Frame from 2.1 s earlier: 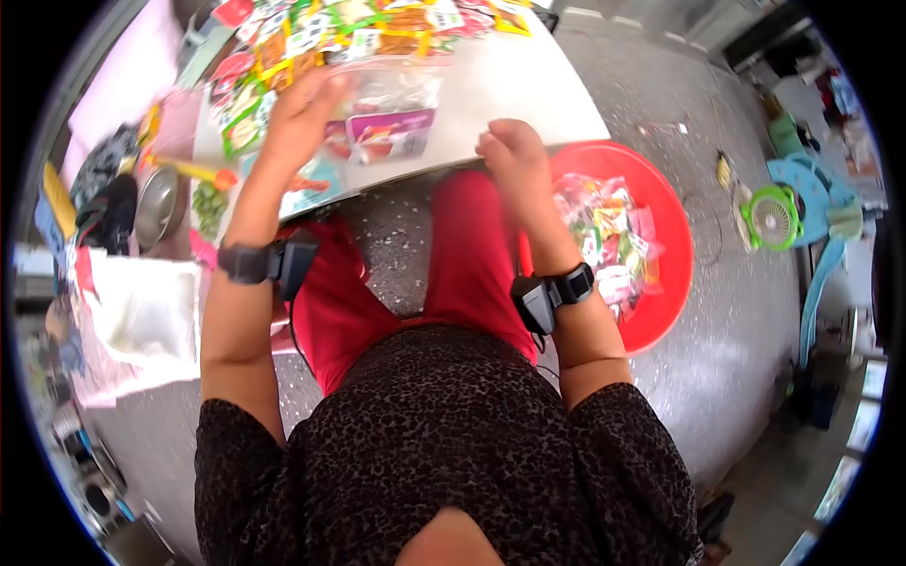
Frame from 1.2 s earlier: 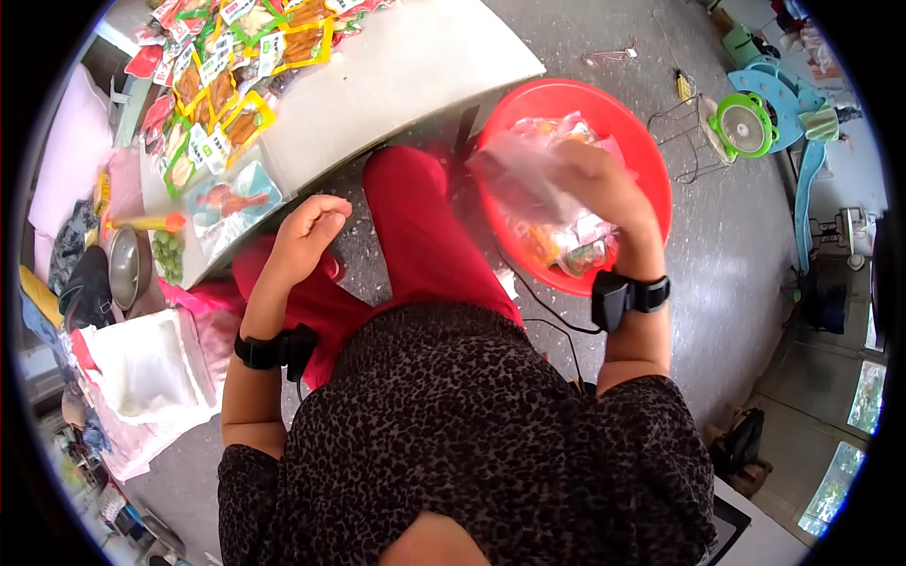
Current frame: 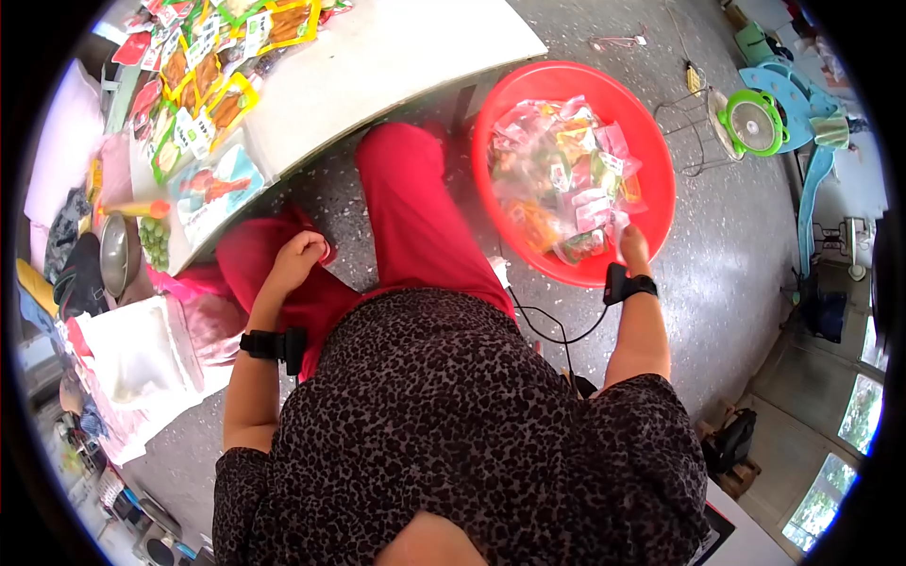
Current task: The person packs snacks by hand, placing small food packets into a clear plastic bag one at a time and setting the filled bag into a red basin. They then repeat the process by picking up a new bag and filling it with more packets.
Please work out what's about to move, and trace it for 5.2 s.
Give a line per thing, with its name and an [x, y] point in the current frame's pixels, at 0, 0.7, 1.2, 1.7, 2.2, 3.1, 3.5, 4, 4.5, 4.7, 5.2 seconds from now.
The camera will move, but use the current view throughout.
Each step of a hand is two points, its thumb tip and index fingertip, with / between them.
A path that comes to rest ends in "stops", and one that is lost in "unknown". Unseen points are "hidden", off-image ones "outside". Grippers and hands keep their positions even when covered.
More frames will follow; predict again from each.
clear bag filled with pink snack packets: [595, 212] [579, 200] [560, 186] stops
light blue snack packet: [215, 187] [215, 187] [205, 196] [204, 193] [192, 198] [173, 215] stops
clear plastic zip bag: hidden hidden hidden hidden hidden hidden hidden [142, 365] [118, 309] [158, 255] [177, 242]
left hand: [320, 246]/[322, 244] [300, 249]/[301, 242] [222, 237]/[204, 221] [238, 214]/[211, 190] [199, 226]/[176, 211] [148, 341]/[148, 340] [161, 352]/[148, 344] [145, 371]/[150, 374] [132, 303]/[134, 299] [157, 251]/[161, 251] [161, 242]/[165, 244]
right hand: [623, 230]/[622, 230] [467, 119]/[468, 115] [274, 162]/[272, 157] [290, 144]/[288, 138] [320, 109]/[317, 104] [322, 110]/[316, 104] [322, 111]/[317, 104] [323, 110]/[318, 104] [286, 147]/[282, 141] [252, 227]/[238, 199] [252, 193]/[248, 167]

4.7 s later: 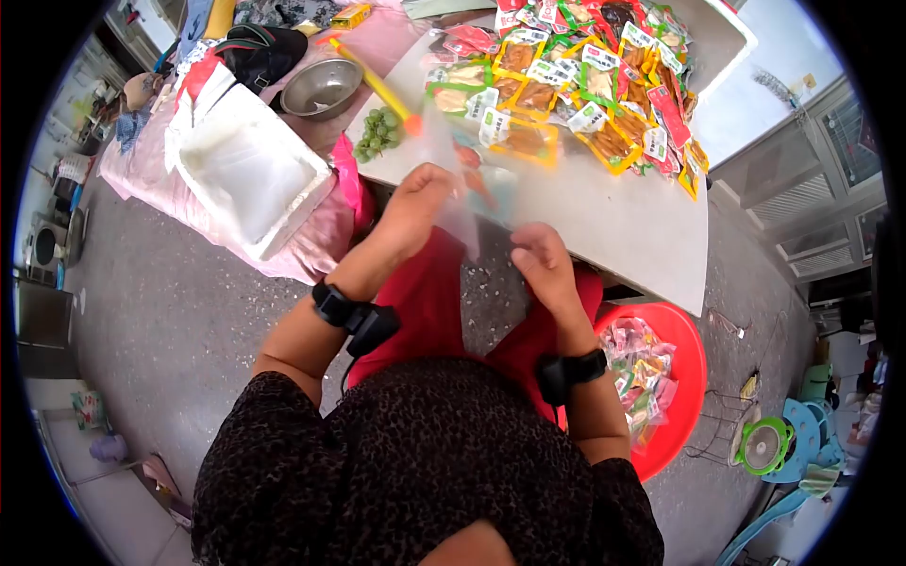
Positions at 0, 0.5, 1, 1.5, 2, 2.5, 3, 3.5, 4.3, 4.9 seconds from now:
light blue snack packet: [477, 178] [477, 178] [480, 169] [649, 236] [667, 230] stops
clear plastic zip bag: [449, 184] [478, 203] [456, 214] [471, 201] [519, 179] [504, 174] [489, 165] [489, 166] [494, 172] [504, 170]
yellow snack packet: [521, 137] [521, 137] [521, 137] [593, 172] [607, 173] [607, 173] [607, 173] [599, 174] [588, 225] [557, 194]
left hand: [451, 180]/[456, 186] [467, 184]/[467, 188] [414, 179]/[416, 189] [453, 168]/[445, 180] [509, 238]/[513, 232] [465, 205]/[466, 202] [514, 190]/[510, 183] [529, 204]/[523, 197] [530, 200]/[526, 201] [550, 210]/[554, 202]
right hand: [514, 258]/[523, 230] [521, 232]/[527, 210] [533, 187]/[547, 172] [687, 232]/[693, 226] [631, 214]/[630, 209] [563, 207]/[565, 201] [605, 191]/[609, 185] [624, 188]/[635, 189] [610, 241]/[610, 233] [577, 215]/[575, 208]

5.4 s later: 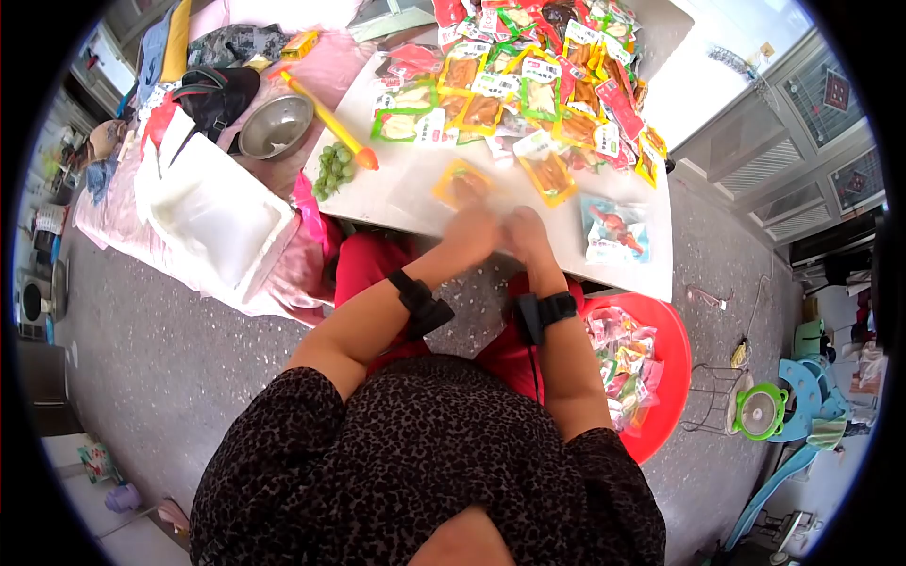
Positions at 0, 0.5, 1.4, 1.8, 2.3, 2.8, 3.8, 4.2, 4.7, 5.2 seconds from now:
clear plastic zip bag: [453, 188] [458, 180] [448, 189] [448, 193] [439, 200] [438, 203] [463, 193] [463, 193] [463, 193] [442, 203]
yellow snack packet: [467, 188] [465, 183] [463, 186] [462, 186] [441, 186] [446, 184] hidden hidden hidden hidden
yellow snack packet: [545, 168] [541, 159] [547, 222] [519, 249] [476, 215] [438, 204] [465, 214] [465, 214] [465, 214] [435, 202]
yellow snack packet: [484, 106] [484, 106] [484, 106] [484, 106] [484, 106] [484, 106] [486, 102] [480, 103] [487, 193] [553, 231]
left hand: [494, 231]/[489, 228] [489, 227]/[481, 228] [491, 235]/[485, 229] [492, 228]/[488, 228] [500, 237]/[502, 231] [491, 236]/[490, 233] [502, 128]/[481, 99] [480, 103]/[472, 105] [496, 212]/[500, 196] [502, 240]/[492, 220]
right hand: [504, 216]/[506, 220] [545, 189]/[560, 175] [562, 236]/[559, 229] [539, 252]/[533, 247] [514, 221]/[517, 211] [502, 226]/[499, 215] [531, 224]/[533, 215] [531, 226]/[533, 217] [498, 242]/[512, 211] [574, 248]/[574, 237]

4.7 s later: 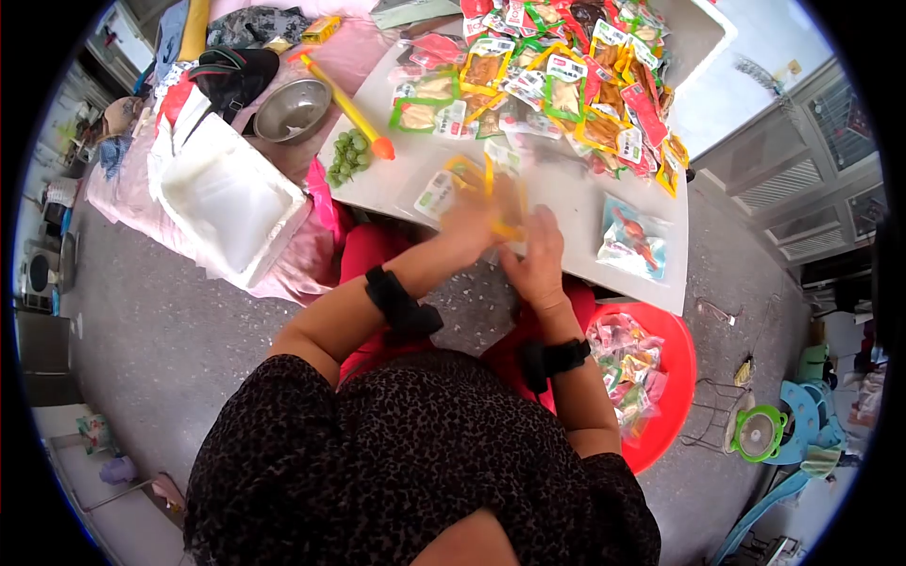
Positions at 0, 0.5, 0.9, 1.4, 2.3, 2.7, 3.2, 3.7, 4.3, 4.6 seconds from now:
clear plastic zip bag: [450, 194] [457, 200] [461, 199] [458, 205] [458, 198] [464, 199] [469, 199] [496, 208] [520, 320] [692, 361]
yellow snack packet: [504, 191] [569, 237] [553, 245] [520, 219] [472, 191] [470, 188] [477, 189] hidden hidden hidden
left hand: [512, 212]/[517, 195] [516, 241]/[508, 219] [500, 228]/[495, 228] [509, 231]/[506, 225] [508, 240]/[506, 236] [503, 238]/[499, 236] [479, 272]/[502, 245] [474, 236]/[484, 229] [499, 286]/[508, 278] [475, 285]/[478, 284]
right hand: [512, 243]/[529, 212] [589, 254]/[590, 243] [575, 256]/[573, 249] [540, 225]/[533, 212] [513, 222]/[506, 222] [499, 218]/[496, 204] [537, 231]/[536, 227] [538, 235]/[549, 221] [554, 315]/[559, 310] [652, 366]/[653, 364]

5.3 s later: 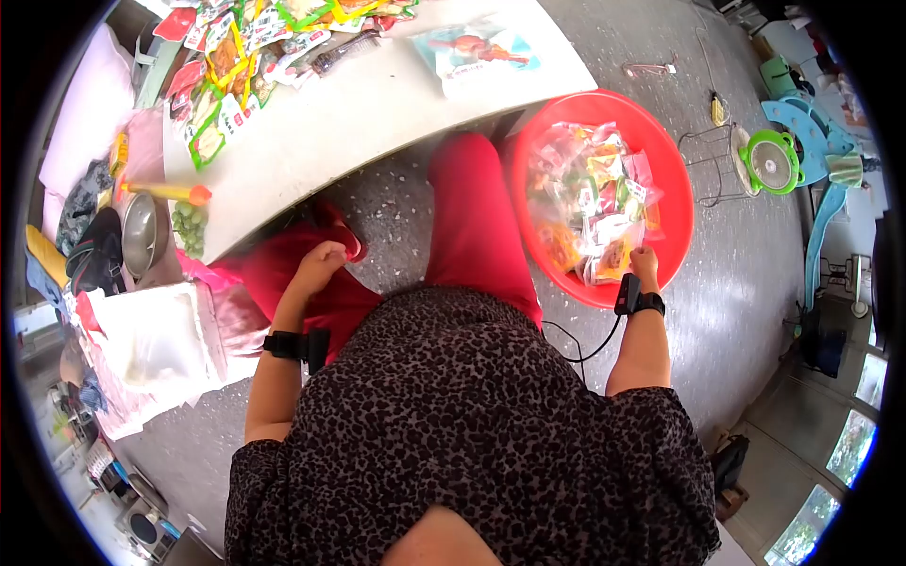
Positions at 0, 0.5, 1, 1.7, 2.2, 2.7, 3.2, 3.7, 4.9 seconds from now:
clear plastic zip bag: hidden hidden hidden hidden [157, 354] [194, 295] [288, 257] [286, 264] [239, 200]
left hand: [343, 255]/[345, 252] [343, 258]/[346, 254] [340, 258]/[342, 254] [168, 341]/[155, 340] [167, 350]/[167, 351] [212, 313]/[205, 303] [292, 288]/[292, 280] [331, 260]/[325, 260] [242, 248]/[229, 231]
right hand: [633, 251]/[635, 252] [651, 271]/[652, 272] [593, 231]/[594, 228] [427, 172]/[425, 159] [428, 170]/[427, 160] [371, 178]/[371, 172] [327, 213]/[328, 220] [319, 237]/[319, 241] [281, 198]/[280, 208]

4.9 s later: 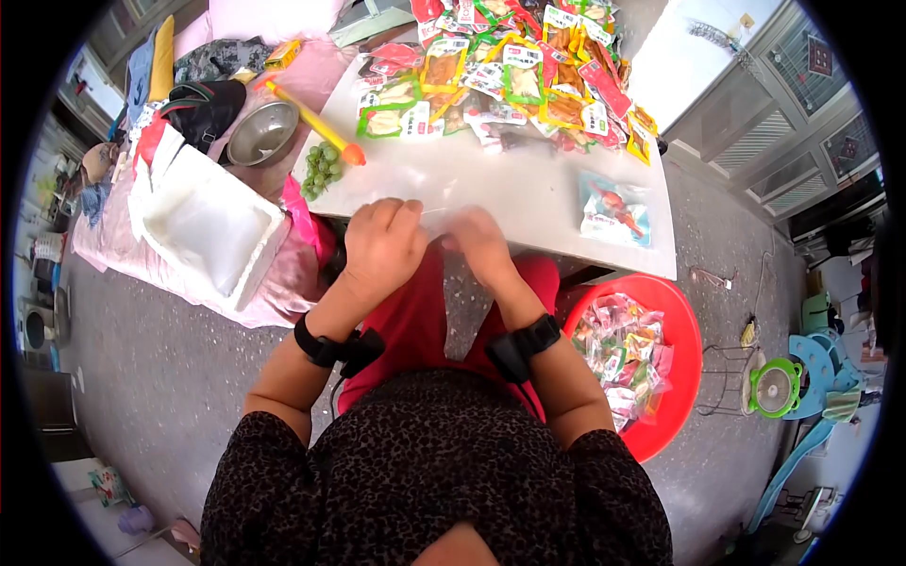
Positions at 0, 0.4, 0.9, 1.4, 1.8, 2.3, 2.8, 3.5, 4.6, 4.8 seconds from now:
clear plastic zip bag: [432, 194] [419, 147] [431, 143] [433, 156] [422, 165] [429, 165] [413, 166] [424, 163] [448, 146] [448, 146]
clear packet of dark meat with red label: [527, 143] [527, 143] [515, 139] [516, 147] [534, 207] [516, 210] [514, 209] [451, 175] [479, 193] [479, 193]
left hand: [411, 229]/[418, 209] [448, 205]/[449, 198] [460, 210]/[459, 197] [469, 211]/[467, 210] [475, 202]/[473, 201] [484, 213]/[493, 191] [484, 211]/[492, 189] [488, 218]/[504, 199] [488, 124]/[481, 118] [507, 155]/[503, 153]
right hand: [456, 219]/[448, 226] [474, 196]/[473, 195] [522, 154]/[531, 135] [530, 162]/[536, 156] [556, 207]/[557, 205] [527, 199]/[531, 196] [551, 217]/[547, 215] [510, 197]/[510, 190] [533, 196]/[535, 191] [542, 184]/[538, 184]

